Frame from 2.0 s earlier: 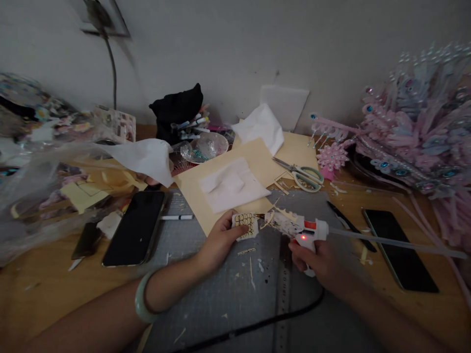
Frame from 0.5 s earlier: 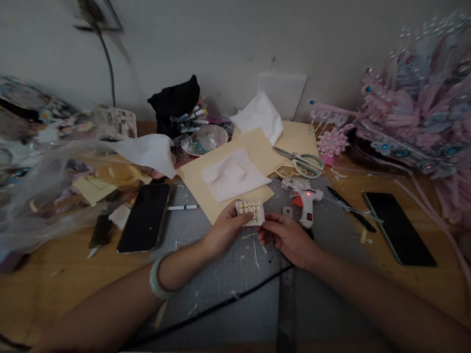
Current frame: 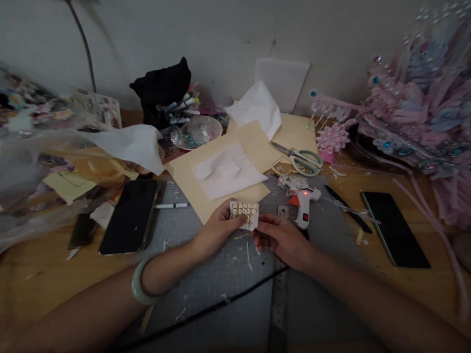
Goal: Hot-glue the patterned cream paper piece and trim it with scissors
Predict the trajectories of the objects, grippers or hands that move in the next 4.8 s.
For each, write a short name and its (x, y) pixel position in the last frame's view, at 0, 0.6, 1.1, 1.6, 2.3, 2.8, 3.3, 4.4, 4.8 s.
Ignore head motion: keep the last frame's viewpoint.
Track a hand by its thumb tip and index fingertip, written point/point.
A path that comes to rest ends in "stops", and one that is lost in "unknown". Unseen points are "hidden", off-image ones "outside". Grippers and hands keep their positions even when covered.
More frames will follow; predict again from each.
patterned cream paper piece: (244, 215) (244, 215) (246, 218) (246, 219) (246, 221) (246, 221) (248, 223) stops
left hand: (249, 216)/(246, 213) (249, 217)/(246, 213) (250, 221)/(246, 216) (250, 222)/(244, 217) (252, 224)/(242, 220) (252, 226)/(243, 221) (252, 231)/(245, 223) (252, 226)/(242, 221) (253, 229)/(243, 222)
right hand: (255, 224)/(253, 225) (254, 223)/(253, 227) (253, 229)/(252, 231) (255, 228)/(253, 233) (252, 231)/(252, 240) (251, 232)/(253, 241) (250, 233)/(259, 239) (256, 225)/(257, 231) (255, 227)/(260, 233)

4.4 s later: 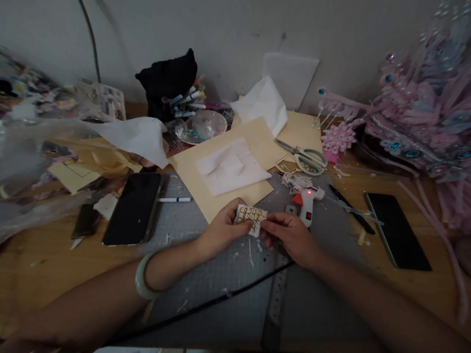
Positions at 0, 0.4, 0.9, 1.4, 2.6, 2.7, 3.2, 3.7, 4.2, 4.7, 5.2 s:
left hand: (256, 222)/(246, 217) (257, 226)/(247, 219) (258, 221)/(254, 220) (257, 221)/(252, 220) (256, 223)/(250, 223) (257, 225)/(251, 224) (259, 225)/(251, 225) (264, 235)/(255, 233) (260, 230)/(251, 227) (259, 226)/(252, 229) (256, 228)/(251, 230)
right hand: (260, 222)/(260, 228) (259, 224)/(263, 230) (258, 225)/(265, 231) (260, 223)/(259, 226) (263, 221)/(259, 224) (262, 222)/(258, 224) (262, 224)/(258, 226) (262, 224)/(268, 230) (270, 218)/(263, 224) (260, 227)/(259, 228) (258, 231)/(255, 233)

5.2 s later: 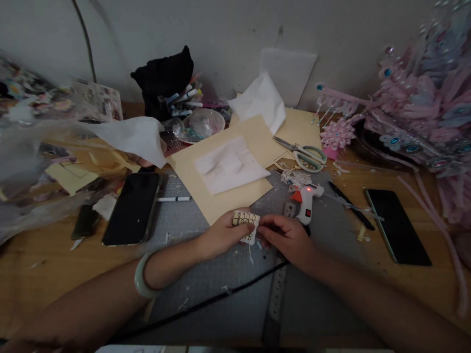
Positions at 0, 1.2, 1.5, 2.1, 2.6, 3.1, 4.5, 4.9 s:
left hand: (255, 226)/(250, 228) (260, 235)/(255, 233) (259, 237)/(255, 235) (256, 224)/(255, 227) (257, 223)/(250, 230) (258, 225)/(249, 234) (263, 232)/(258, 231) (262, 224)/(255, 222)
right hand: (257, 229)/(254, 231) (259, 228)/(258, 229) (257, 229)/(259, 233) (258, 223)/(256, 224) (258, 227)/(254, 228) (256, 227)/(256, 231) (261, 221)/(260, 223) (260, 223)/(262, 228)

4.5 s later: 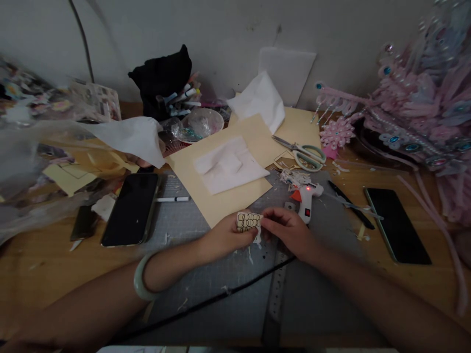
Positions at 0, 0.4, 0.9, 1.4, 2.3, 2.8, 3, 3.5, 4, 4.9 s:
patterned cream paper piece: (249, 223) (250, 227) (249, 226) (252, 229) (253, 231) (254, 227) (254, 227) (253, 226) (261, 213) (258, 213)
left hand: (262, 232)/(257, 231) (261, 224)/(255, 222) (260, 222)/(253, 221) (262, 227)/(256, 228) (264, 231)/(258, 227) (262, 227)/(257, 223) (262, 227)/(258, 223) (262, 225)/(255, 221) (250, 207)/(247, 212) (248, 204)/(246, 211)
right hand: (260, 221)/(260, 222) (259, 223)/(261, 228) (259, 222)/(262, 225) (261, 222)/(261, 226) (261, 223)/(261, 228) (262, 217)/(262, 223) (261, 217)/(262, 224) (268, 206)/(264, 218) (267, 208)/(267, 212) (260, 219)/(262, 221)

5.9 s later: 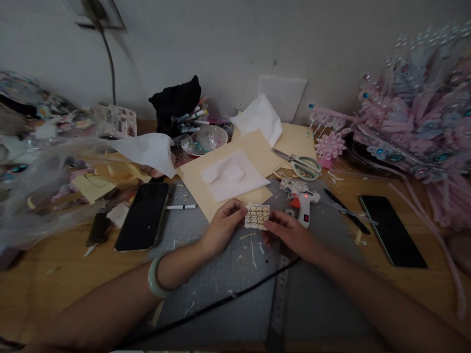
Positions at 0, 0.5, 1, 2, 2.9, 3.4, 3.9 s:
patterned cream paper piece: (257, 217) (254, 216) (259, 223) (258, 222) (242, 210) (237, 204) (237, 204)
white hot glue gun with red trigger: (303, 199) (303, 199) (303, 200) (303, 201) (304, 205) (285, 205) (284, 204)
left hand: (249, 209)/(245, 214) (248, 207)/(244, 208) (254, 213)/(249, 214) (259, 220)/(246, 209) (243, 201)/(243, 198) (239, 196)/(237, 195) (239, 197)/(237, 195)
right hand: (264, 222)/(263, 226) (295, 208)/(310, 220) (278, 227)/(274, 225) (299, 204)/(310, 221) (295, 220)/(290, 221) (276, 224)/(272, 223) (274, 223)/(272, 223)

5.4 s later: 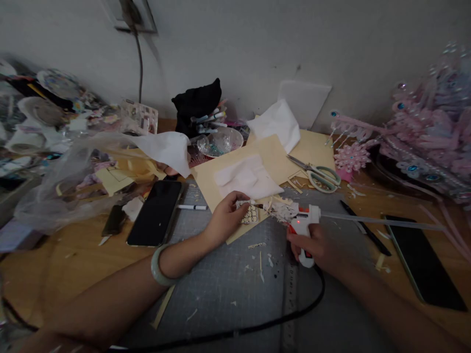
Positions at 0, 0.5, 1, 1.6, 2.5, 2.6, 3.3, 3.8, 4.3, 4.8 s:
left hand: (251, 204)/(249, 202) (250, 203)/(248, 201) (250, 202)/(246, 200) (248, 202)/(245, 199) (245, 198)/(242, 196) stops

